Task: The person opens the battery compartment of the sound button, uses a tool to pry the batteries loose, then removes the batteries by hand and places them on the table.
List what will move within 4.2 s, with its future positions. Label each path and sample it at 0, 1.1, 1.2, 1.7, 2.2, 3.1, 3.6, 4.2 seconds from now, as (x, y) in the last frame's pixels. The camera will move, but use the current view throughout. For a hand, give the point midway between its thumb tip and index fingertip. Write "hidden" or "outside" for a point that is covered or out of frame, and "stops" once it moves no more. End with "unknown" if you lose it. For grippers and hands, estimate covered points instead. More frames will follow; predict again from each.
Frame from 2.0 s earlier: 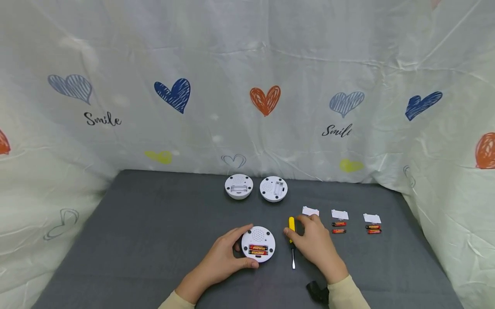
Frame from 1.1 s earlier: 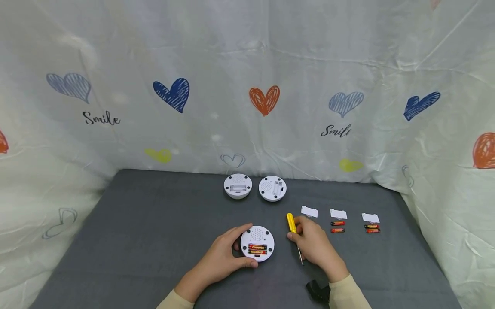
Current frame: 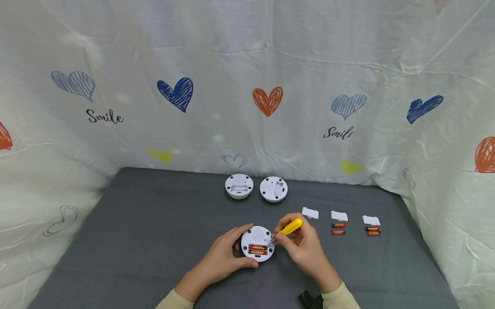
yellow-handled screwdriver: (285, 231) (286, 237) (287, 236) (293, 235) (296, 233) stops
red and black battery: (258, 252) (258, 252) (258, 252) (258, 252) (258, 252) (258, 252) (258, 251) (263, 236)
red and black battery: (258, 247) (258, 247) (258, 247) (258, 247) (258, 247) (258, 247) (258, 246) (259, 237)
right hand: (262, 228) (261, 235) (262, 234) (269, 232) (273, 228) stops

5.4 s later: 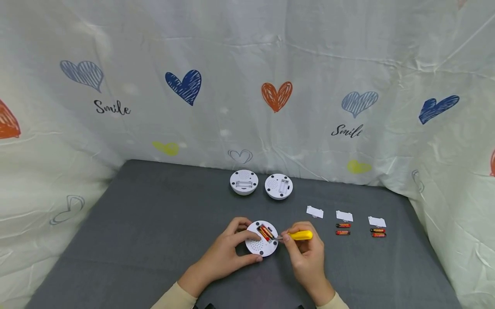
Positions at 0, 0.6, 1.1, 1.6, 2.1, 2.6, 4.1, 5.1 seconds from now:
yellow-handled screwdriver: (293, 236) (297, 242) (305, 238) (312, 235) (311, 223) (299, 227) (294, 240) (295, 228)
right hand: (271, 231) (273, 233) (278, 230) (285, 224) (288, 216) (279, 218) (271, 224) (252, 237)

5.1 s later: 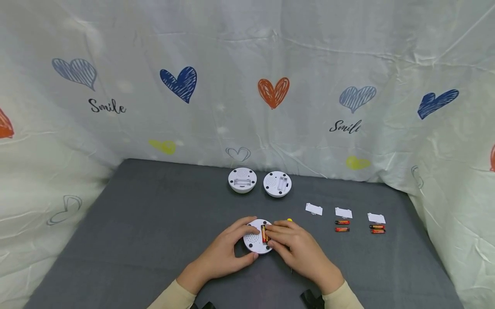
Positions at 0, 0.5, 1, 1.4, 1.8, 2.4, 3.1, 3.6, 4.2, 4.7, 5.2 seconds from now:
red and black battery: (268, 236) (267, 238) (267, 240) (268, 244) (277, 232) (313, 218) (314, 221) stops
right hand: (251, 235) (250, 236) (249, 243) (249, 246) (260, 231) (291, 215) (292, 218) (284, 213) (252, 233) (246, 236) (249, 236)

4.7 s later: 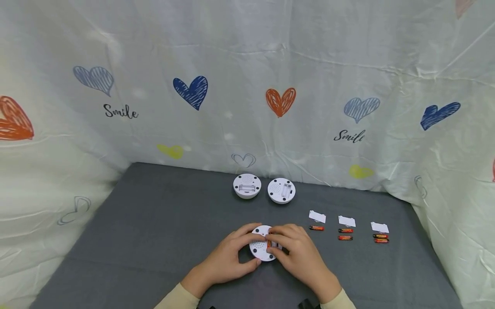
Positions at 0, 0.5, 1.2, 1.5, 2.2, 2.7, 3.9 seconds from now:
red and black battery: (269, 243) (274, 237) (283, 232) (296, 227) (317, 235) stops
right hand: (250, 241) (254, 240) (265, 230) (277, 227) (296, 231) (296, 230) (245, 242)

